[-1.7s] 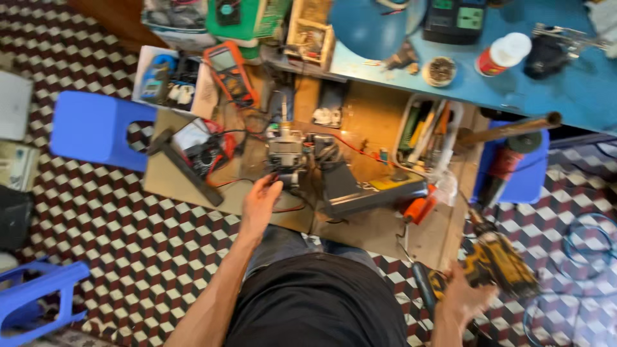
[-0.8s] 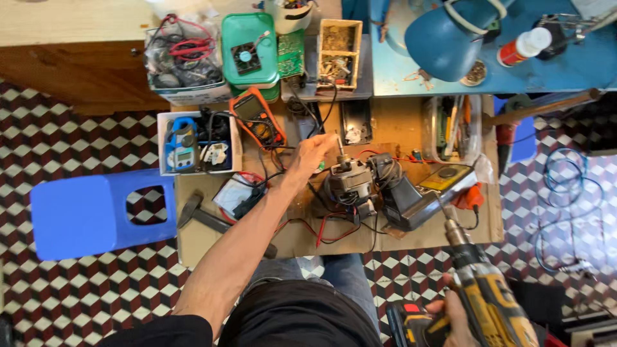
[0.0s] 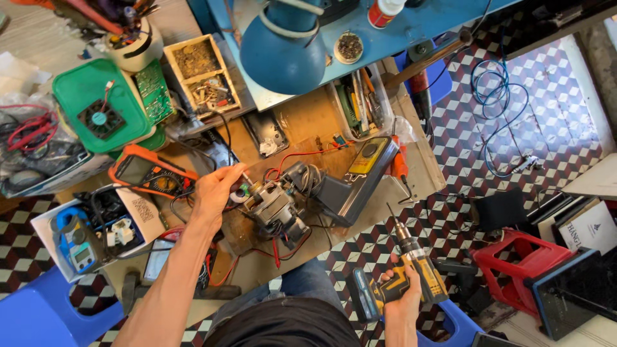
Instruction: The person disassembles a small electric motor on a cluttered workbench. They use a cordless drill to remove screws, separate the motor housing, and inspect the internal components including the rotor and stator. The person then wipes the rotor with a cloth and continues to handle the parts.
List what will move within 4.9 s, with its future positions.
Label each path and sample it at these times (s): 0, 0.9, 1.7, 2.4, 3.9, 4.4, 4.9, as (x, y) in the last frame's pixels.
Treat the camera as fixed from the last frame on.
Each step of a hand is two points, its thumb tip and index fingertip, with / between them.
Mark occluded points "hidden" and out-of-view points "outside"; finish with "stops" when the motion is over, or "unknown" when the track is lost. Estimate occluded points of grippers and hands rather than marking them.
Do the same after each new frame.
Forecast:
yellow and black cordless drill: (407, 275) (434, 167) (422, 163) stops
small metal electric motor: (275, 209) (264, 218) (262, 200) (268, 202) stops
left hand: (241, 168)/(246, 173) (233, 179)/(237, 182) (247, 171)/(253, 174) (258, 176)/(262, 176) stops
right hand: (409, 267)/(406, 258) (435, 158)/(427, 154) (249, 219)/(275, 179) (259, 221)/(282, 182) stops

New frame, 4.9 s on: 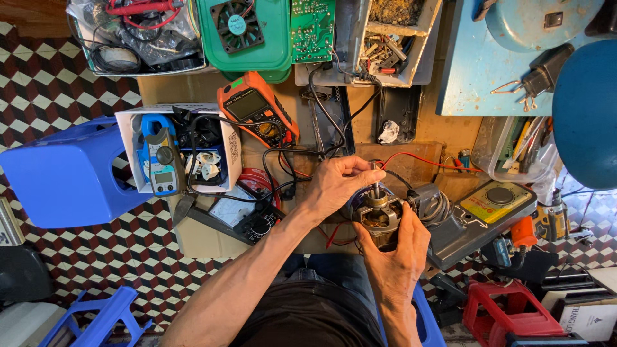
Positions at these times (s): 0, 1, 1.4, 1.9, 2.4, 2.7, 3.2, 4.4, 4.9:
small metal electric motor: (379, 217) (374, 212) (374, 210) (375, 210) (360, 202) (349, 198) (347, 196) (358, 193) (363, 194)
left hand: (379, 175)/(374, 176) (379, 171)/(371, 171) (371, 164)/(379, 157) (372, 160)/(368, 158) (355, 155)/(349, 146) (344, 154)/(333, 138) (344, 154)/(336, 141) (353, 152)/(338, 136) (356, 157)/(341, 141)
right hand: (358, 229)/(406, 203) (355, 227)/(405, 203) (354, 222)/(406, 200) (413, 282)/(468, 265) (553, 189)/(552, 177) (512, 130)/(518, 127) (569, 182)/(556, 178) (457, 130)/(451, 124) (441, 124)/(436, 124)

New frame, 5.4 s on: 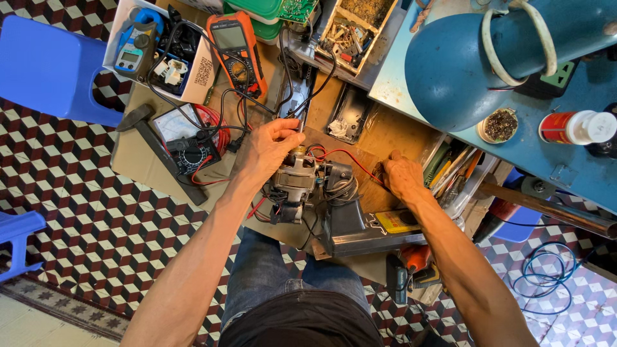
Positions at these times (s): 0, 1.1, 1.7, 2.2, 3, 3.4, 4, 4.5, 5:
thin bent white wire: hidden (398, 142) (376, 157) (341, 93) (362, 88) (329, 78) (335, 79) (336, 87) (332, 85)
left hand: (301, 137)/(295, 123) (300, 138)/(296, 129) (320, 193)/(319, 166) (292, 133)/(293, 125) (295, 144)/(299, 143) (297, 139)/(300, 143) (299, 138)/(306, 145) (302, 137)/(307, 138) (302, 136)/(308, 136)
right hand: (388, 177)/(389, 171) (408, 125)/(417, 121) (398, 159)/(392, 152) (335, 130)/(341, 115) (339, 104)/(334, 109) (313, 100)/(312, 104) (317, 99)/(316, 106) (318, 104)/(319, 115) (317, 105)/(317, 116)

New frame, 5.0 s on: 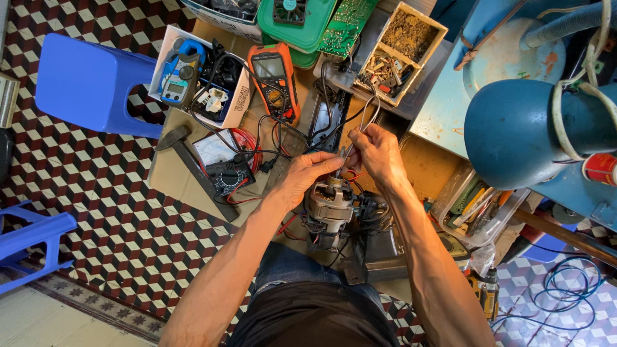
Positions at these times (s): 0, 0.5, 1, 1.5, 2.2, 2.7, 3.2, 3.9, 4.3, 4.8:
yellow and black cordless drill: (481, 294) (481, 294) (481, 294) (481, 294) (481, 294) (481, 294) (481, 294) (481, 294) (481, 294) (464, 294)
thin bent white wire: (369, 113) (373, 109) (364, 105) (377, 115) (472, 215) (476, 263) (429, 172) (423, 175) stops
left hand: (337, 162)/(341, 160) (337, 159)/(344, 160) (341, 163)/(344, 158) (340, 164)/(336, 162) (366, 164)/(363, 158) (385, 138)/(393, 135) (337, 136)/(339, 128) (338, 189)/(334, 166) (334, 200)/(323, 164) (327, 196)/(316, 189)
right hand: (353, 132)/(352, 142) (352, 135)/(351, 142) (348, 129)/(348, 143) (356, 134)/(352, 147) (452, 206)/(438, 198) (466, 255)/(453, 247) (433, 186)/(450, 164) (421, 332)/(431, 323) (459, 311)/(465, 311) (450, 277)/(453, 277)

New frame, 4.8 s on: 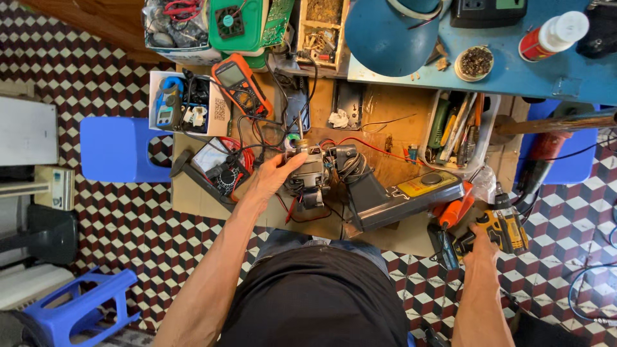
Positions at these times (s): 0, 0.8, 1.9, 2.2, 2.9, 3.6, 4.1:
yellow and black cordless drill: (490, 231) outside (420, 231) (423, 230) (433, 225) (442, 201) (434, 205)
left hand: (301, 158)/(299, 162) (314, 168)/(314, 154) (326, 174)/(313, 140) (323, 175)/(313, 142) (326, 180)/(314, 143) (323, 177)/(322, 149) (315, 160)/(301, 130)
right hand: (471, 220)/(476, 220) (528, 330)/(560, 327) (396, 225)/(404, 217) (397, 222)/(404, 217) (402, 224)/(415, 214) (405, 208)/(420, 208) (401, 211)/(417, 210)

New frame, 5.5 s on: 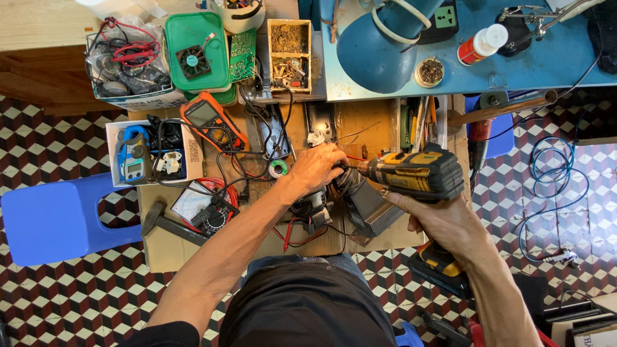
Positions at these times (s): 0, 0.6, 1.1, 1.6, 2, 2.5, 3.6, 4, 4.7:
yellow and black cordless drill: (422, 191) (421, 206) (437, 266) (450, 320) (444, 326) (441, 338) (337, 316) (327, 311) (324, 309)
small metal electric motor: (308, 193) (308, 193) (306, 197) (307, 200) (308, 202) (308, 207) (306, 203) stops
left hand: (340, 172)/(343, 163) (281, 165)/(266, 156) (298, 187)/(292, 184) (298, 191)/(288, 186) (297, 192)/(289, 188) (301, 193)/(293, 192) (317, 187)/(302, 165) (318, 185)/(304, 166) (321, 192)/(308, 169)
right hand: (390, 198)/(396, 192) (396, 212)/(400, 201) (415, 255)/(417, 242) (463, 305)/(457, 295) (456, 313)/(447, 300) (455, 330)/(447, 313) (340, 309)/(339, 295) (332, 299)/(330, 285) (331, 301)/(329, 286)

